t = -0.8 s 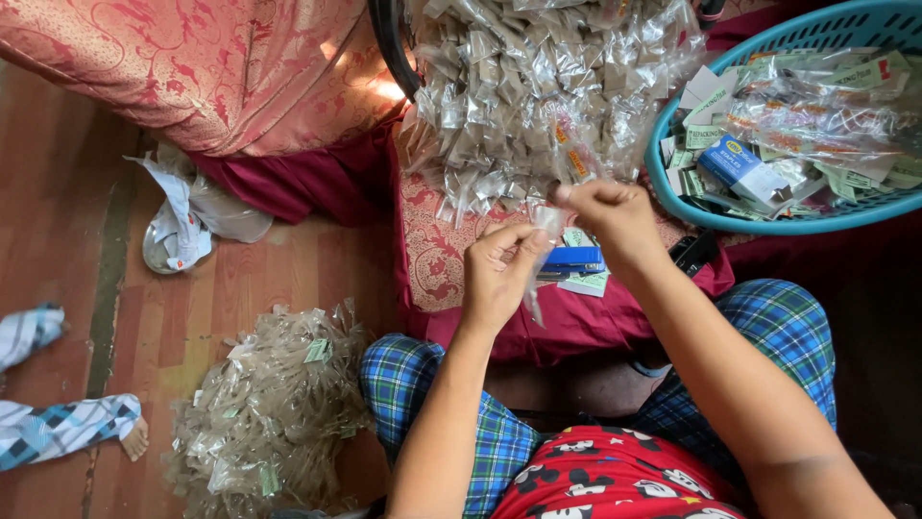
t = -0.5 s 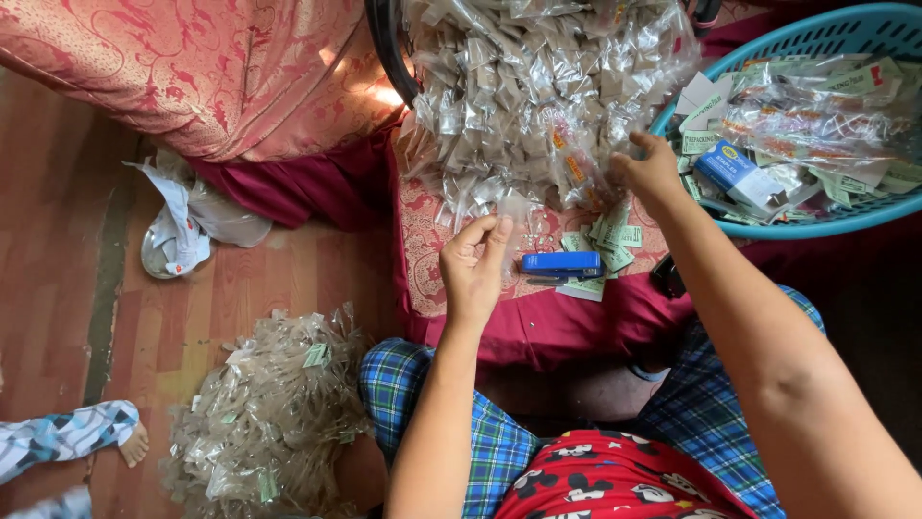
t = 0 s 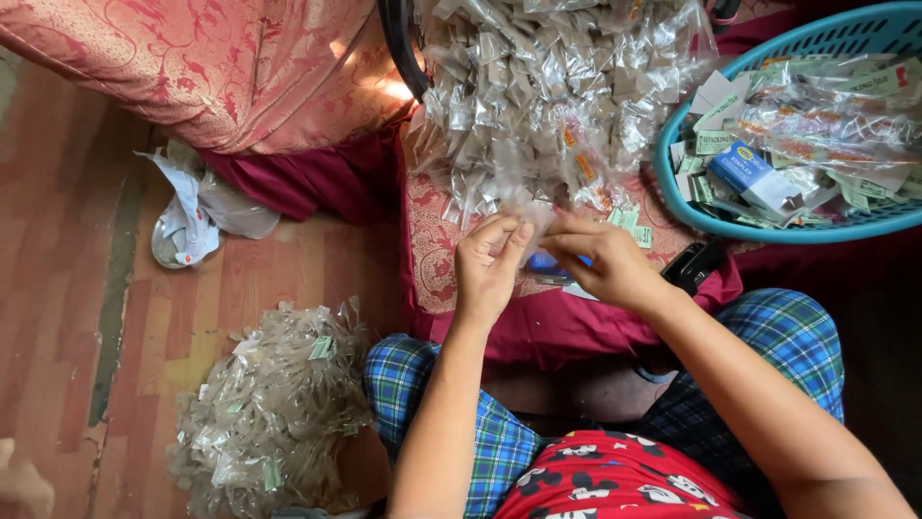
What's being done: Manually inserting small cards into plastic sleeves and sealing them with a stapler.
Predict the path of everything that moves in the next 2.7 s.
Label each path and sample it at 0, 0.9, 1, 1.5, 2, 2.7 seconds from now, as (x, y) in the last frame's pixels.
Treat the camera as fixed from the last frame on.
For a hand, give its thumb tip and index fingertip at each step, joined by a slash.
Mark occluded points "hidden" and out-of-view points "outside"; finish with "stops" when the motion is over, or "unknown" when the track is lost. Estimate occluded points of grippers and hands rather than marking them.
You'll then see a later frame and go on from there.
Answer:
bunch of clear plastic sleeves: (530, 231) (527, 249) (531, 249) (559, 246) (845, 273) (836, 271)
left hand: (530, 225)/(534, 236) (521, 226)/(531, 221) (526, 226)/(535, 224) (548, 230)/(556, 227) (632, 237)/(609, 224) (611, 218)/(605, 202)
right hand: (554, 248)/(543, 248) (512, 219)/(515, 200) (516, 211)/(515, 200) (559, 211)/(560, 202) (910, 200)/(875, 228) (865, 209)/(842, 227)

